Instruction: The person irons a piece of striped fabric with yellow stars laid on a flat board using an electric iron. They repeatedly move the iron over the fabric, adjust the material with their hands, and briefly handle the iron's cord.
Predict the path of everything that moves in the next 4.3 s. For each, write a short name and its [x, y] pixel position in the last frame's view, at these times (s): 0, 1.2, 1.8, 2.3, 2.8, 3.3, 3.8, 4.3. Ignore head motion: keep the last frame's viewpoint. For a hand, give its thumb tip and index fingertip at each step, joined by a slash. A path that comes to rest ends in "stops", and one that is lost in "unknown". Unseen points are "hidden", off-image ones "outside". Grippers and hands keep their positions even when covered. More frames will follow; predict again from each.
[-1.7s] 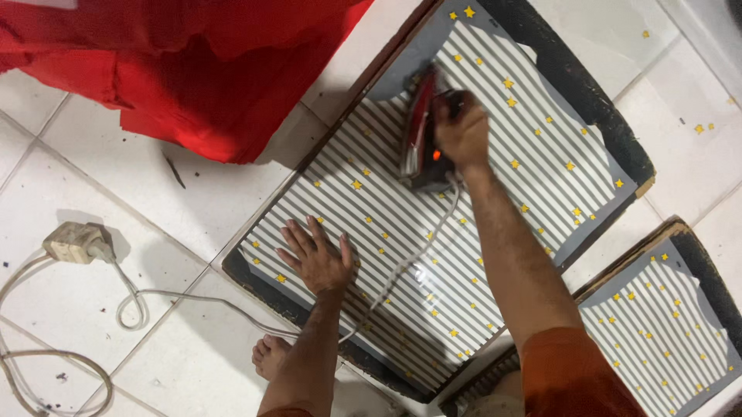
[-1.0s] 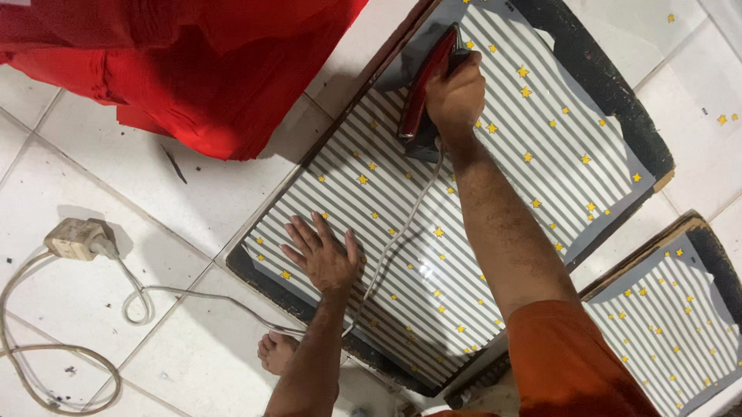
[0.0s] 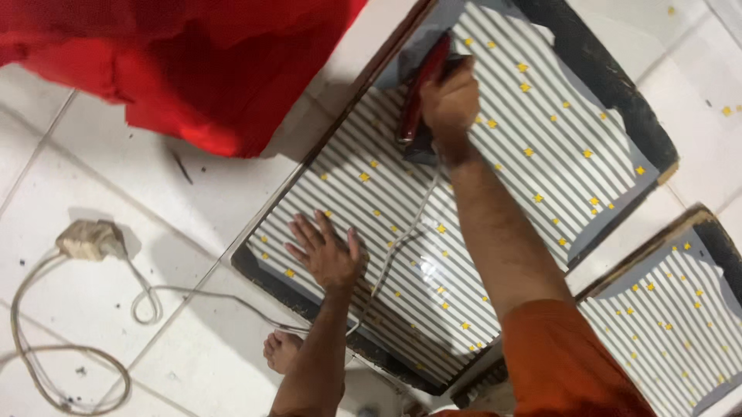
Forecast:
red and chrome electric iron: [429, 98] [467, 69] [473, 76] [478, 70] [470, 68] [456, 117] [462, 157] [470, 158]
left hand: [352, 230]/[315, 209] [388, 190]/[354, 171] [387, 192]/[355, 177] [500, 47]/[491, 2] [488, 49]/[483, 9] [477, 107]/[466, 69] [478, 147]/[473, 117] [488, 147]/[483, 115]
right hand: [433, 66]/[473, 60] [484, 30]/[498, 41] [591, 185]/[628, 190] [595, 187]/[631, 191] [610, 205]/[641, 205] stops

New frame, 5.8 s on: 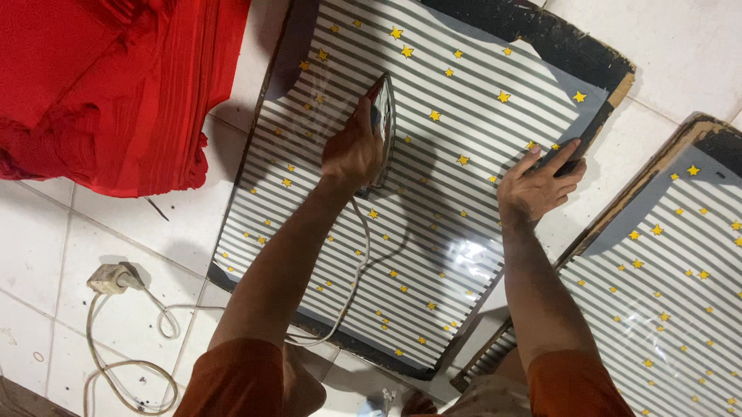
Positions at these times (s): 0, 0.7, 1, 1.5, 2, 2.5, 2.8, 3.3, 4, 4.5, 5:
red and chrome electric iron: [378, 132] [388, 107] [394, 47] [397, 47] [397, 51] [394, 51] [448, 84] [455, 80] [455, 79] [451, 77] [437, 86]
left hand: [385, 127]/[372, 97] [385, 98]/[363, 74] [376, 9]/outside [375, 12]/outside [373, 16]/outside [373, 17]/outside [446, 66]/[439, 36] [454, 70]/[443, 32] [445, 73]/[444, 44] [464, 72]/[454, 26] [436, 72]/[437, 25]

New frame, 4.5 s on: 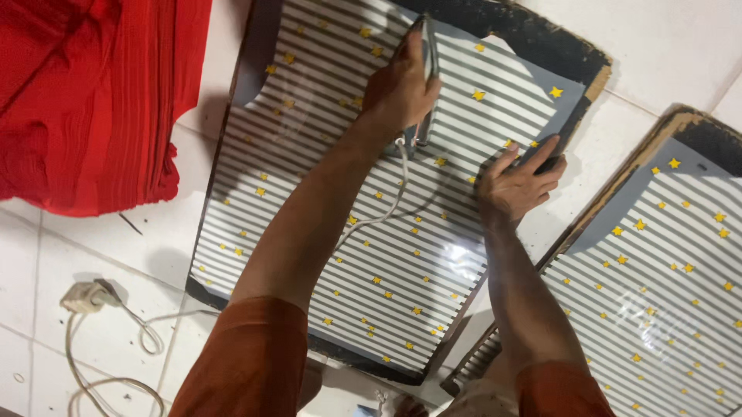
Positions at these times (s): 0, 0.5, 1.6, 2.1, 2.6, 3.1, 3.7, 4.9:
red and chrome electric iron: [420, 81] [406, 91] [388, 134] [382, 132] [454, 138] [478, 93] [478, 93] [453, 155]
left hand: [434, 75]/[420, 28] [405, 75]/[403, 27] [393, 108]/[378, 105] [320, 209]/[288, 197] stops
right hand: [520, 147]/[557, 139] [518, 147]/[555, 140] [520, 149]/[562, 144] [442, 143]/[478, 124] [460, 121]/[490, 96] [489, 65]/[509, 56] [490, 63]/[510, 53] [454, 143]/[475, 133]

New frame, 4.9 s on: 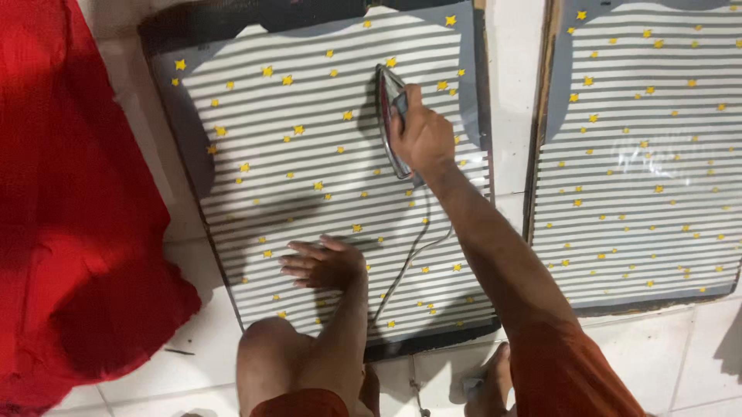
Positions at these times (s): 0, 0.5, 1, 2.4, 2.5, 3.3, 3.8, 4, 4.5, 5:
red and chrome electric iron: [398, 123] [401, 118] [406, 116] [460, 118] [458, 117] [458, 118] [460, 121] [459, 118] [460, 118] [458, 133]
left hand: [321, 239]/[289, 244] [322, 238]/[292, 244] [324, 238]/[298, 243] [339, 233]/[310, 240] [335, 234]/[311, 240] [326, 236]/[295, 245] stops
right hand: [393, 113]/[404, 94] [397, 113]/[405, 96] [400, 111]/[407, 96] [457, 114]/[470, 100] [455, 115]/[468, 100] [457, 104]/[470, 94] [458, 103]/[470, 93] [460, 103]/[471, 94] [460, 103]/[470, 95] [457, 118]/[469, 107]

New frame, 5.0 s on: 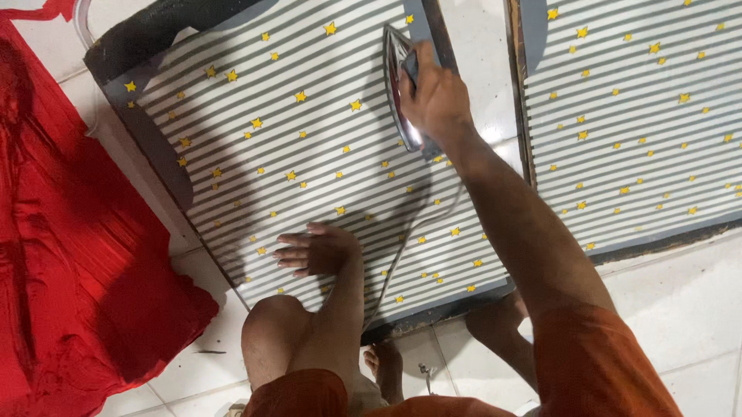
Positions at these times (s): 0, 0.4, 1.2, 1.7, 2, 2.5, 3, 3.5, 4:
red and chrome electric iron: [408, 89] [411, 140] [458, 147] [452, 184] [456, 139] [442, 113] [416, 183] [455, 147] [412, 193]
right hand: [401, 73]/[413, 58] [410, 146]/[415, 126] [428, 143]/[434, 124] [423, 187]/[423, 169] [424, 149]/[432, 123] [424, 104]/[438, 91] [389, 192]/[396, 177] [442, 143]/[458, 133] [392, 201]/[397, 178]

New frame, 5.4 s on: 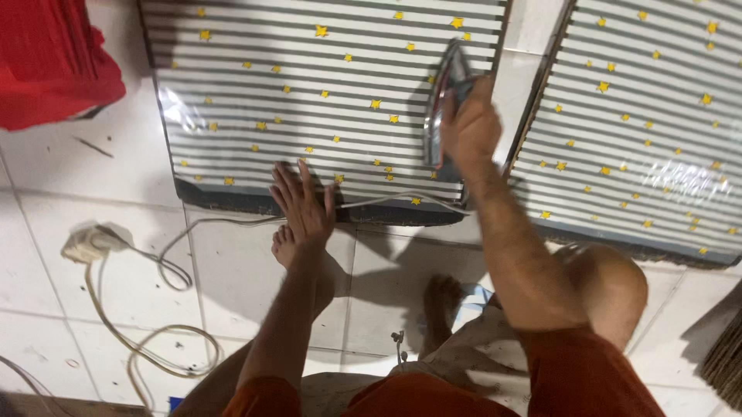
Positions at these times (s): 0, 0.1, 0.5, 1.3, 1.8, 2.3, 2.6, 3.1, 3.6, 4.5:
red and chrome electric iron: [450, 111] [418, 126] [431, 144] [427, 163] [402, 145] [418, 138] [379, 124] [423, 142] [353, 161] [327, 152]
left hand: [330, 184]/[300, 160] [344, 209]/[304, 186] [333, 216]/[304, 198] [359, 199]/[299, 169] [358, 199]/[301, 170] [358, 198]/[300, 169] [357, 197]/[299, 169] [356, 199]/[297, 171] [348, 201]/[289, 180] [307, 202]/[277, 190]
right hand: [451, 91]/[469, 86] [403, 125]/[428, 104] [428, 142]/[443, 127] [427, 164]/[442, 147] [394, 147]/[403, 129] [414, 133]/[432, 119] [377, 122]/[387, 107] [423, 133]/[448, 111] [348, 164]/[353, 144] [319, 152]/[323, 132]

